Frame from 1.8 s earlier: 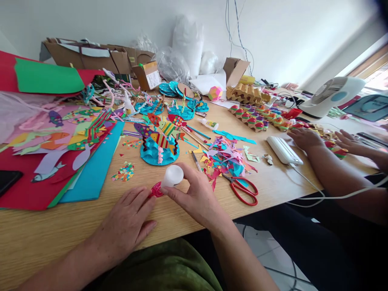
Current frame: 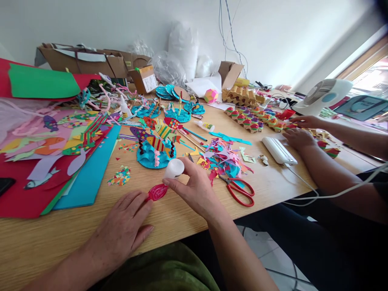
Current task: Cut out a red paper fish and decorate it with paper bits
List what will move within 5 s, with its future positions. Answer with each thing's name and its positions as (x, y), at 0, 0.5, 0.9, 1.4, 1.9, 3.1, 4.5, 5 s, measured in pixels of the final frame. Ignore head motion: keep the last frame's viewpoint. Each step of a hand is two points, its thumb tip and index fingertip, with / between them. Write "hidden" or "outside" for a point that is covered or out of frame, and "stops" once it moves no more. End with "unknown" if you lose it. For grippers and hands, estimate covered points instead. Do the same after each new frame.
white glue bottle: (173, 170) (196, 164) (205, 167) (204, 185) (216, 150) (191, 127) (196, 130) (196, 130)
thin wooden stick: hidden hidden hidden hidden hidden hidden (193, 130) (203, 122)
left hand: (150, 219)/(154, 204) (147, 218)/(154, 202) (142, 212)/(151, 199) (205, 189)/(203, 177) (223, 179)/(220, 172) unknown
right hand: (163, 179)/(169, 173) (196, 164)/(199, 157) (214, 162)/(216, 161) (219, 186)/(218, 181) (213, 160)/(212, 153) (193, 133)/(194, 130) (202, 138)/(197, 144) (209, 132)/(204, 136)

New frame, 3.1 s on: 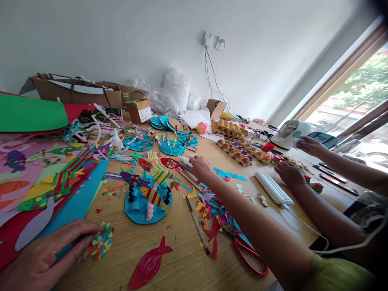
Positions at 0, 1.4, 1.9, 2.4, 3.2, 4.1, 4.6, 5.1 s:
thin wooden stick: hidden (190, 170) (201, 163) (220, 160) (267, 157) (215, 268) (211, 277) (212, 276)
right hand: (188, 169)/(189, 165) (200, 180)/(195, 185) (208, 174)/(203, 178) (221, 170)/(217, 172) (255, 167)/(254, 168) (219, 258)/(217, 253) (213, 264)/(213, 266) (213, 263)/(213, 264)

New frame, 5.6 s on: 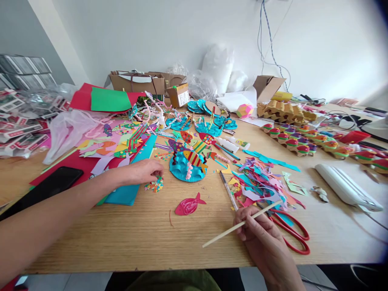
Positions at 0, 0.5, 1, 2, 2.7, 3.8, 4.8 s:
thin wooden stick: (242, 224) (242, 224) (241, 224) (241, 225) (259, 225) (245, 238) (240, 239)
tiny green paper bit: hidden hidden hidden (147, 182) (165, 193) hidden hidden
left hand: (154, 176)/(159, 180) (153, 175)/(155, 179) (143, 185)/(147, 188) (144, 183)/(146, 184) (168, 191)/(163, 189) (161, 191)/(161, 194) (161, 189)/(161, 196)
right hand: (245, 215)/(243, 218) (246, 215)/(244, 219) (245, 216)/(243, 219) (244, 215)/(242, 220) (259, 209)/(255, 221) (230, 219)/(231, 246) (221, 216)/(226, 241)

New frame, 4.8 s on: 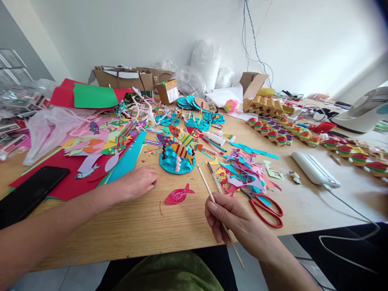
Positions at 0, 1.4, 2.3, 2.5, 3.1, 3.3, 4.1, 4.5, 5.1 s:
thin wooden stick: (221, 217) (203, 197) (194, 194) (193, 194) (191, 193) (191, 193) (190, 193) (176, 181) (168, 181)
left hand: (152, 183)/(152, 189) (174, 191)/(169, 192) (181, 199)/(177, 196) (180, 197)/(176, 198) (178, 195)/(177, 195) (175, 193)/(173, 197) (176, 192)/(174, 197) (161, 206)/(168, 208) (163, 210)/(172, 205)
right hand: (204, 199)/(209, 221) (182, 198)/(187, 200) (181, 197)/(181, 199) (180, 197)/(180, 199) (181, 197)/(180, 200) (180, 197)/(179, 199) (180, 196)/(178, 200) (179, 195)/(177, 198) (178, 195)/(175, 196)

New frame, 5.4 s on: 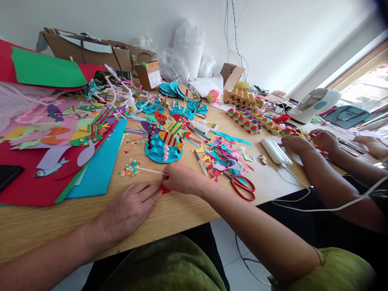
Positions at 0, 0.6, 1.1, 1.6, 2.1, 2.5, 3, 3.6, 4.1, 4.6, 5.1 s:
thin wooden stick: (156, 171) (156, 170) (156, 165) (250, 162) (210, 205) (208, 202) stops
right hand: (167, 184)/(165, 186) (166, 185)/(164, 185) (166, 174)/(167, 182) (213, 164)/(210, 176) (186, 193)/(182, 196) stops

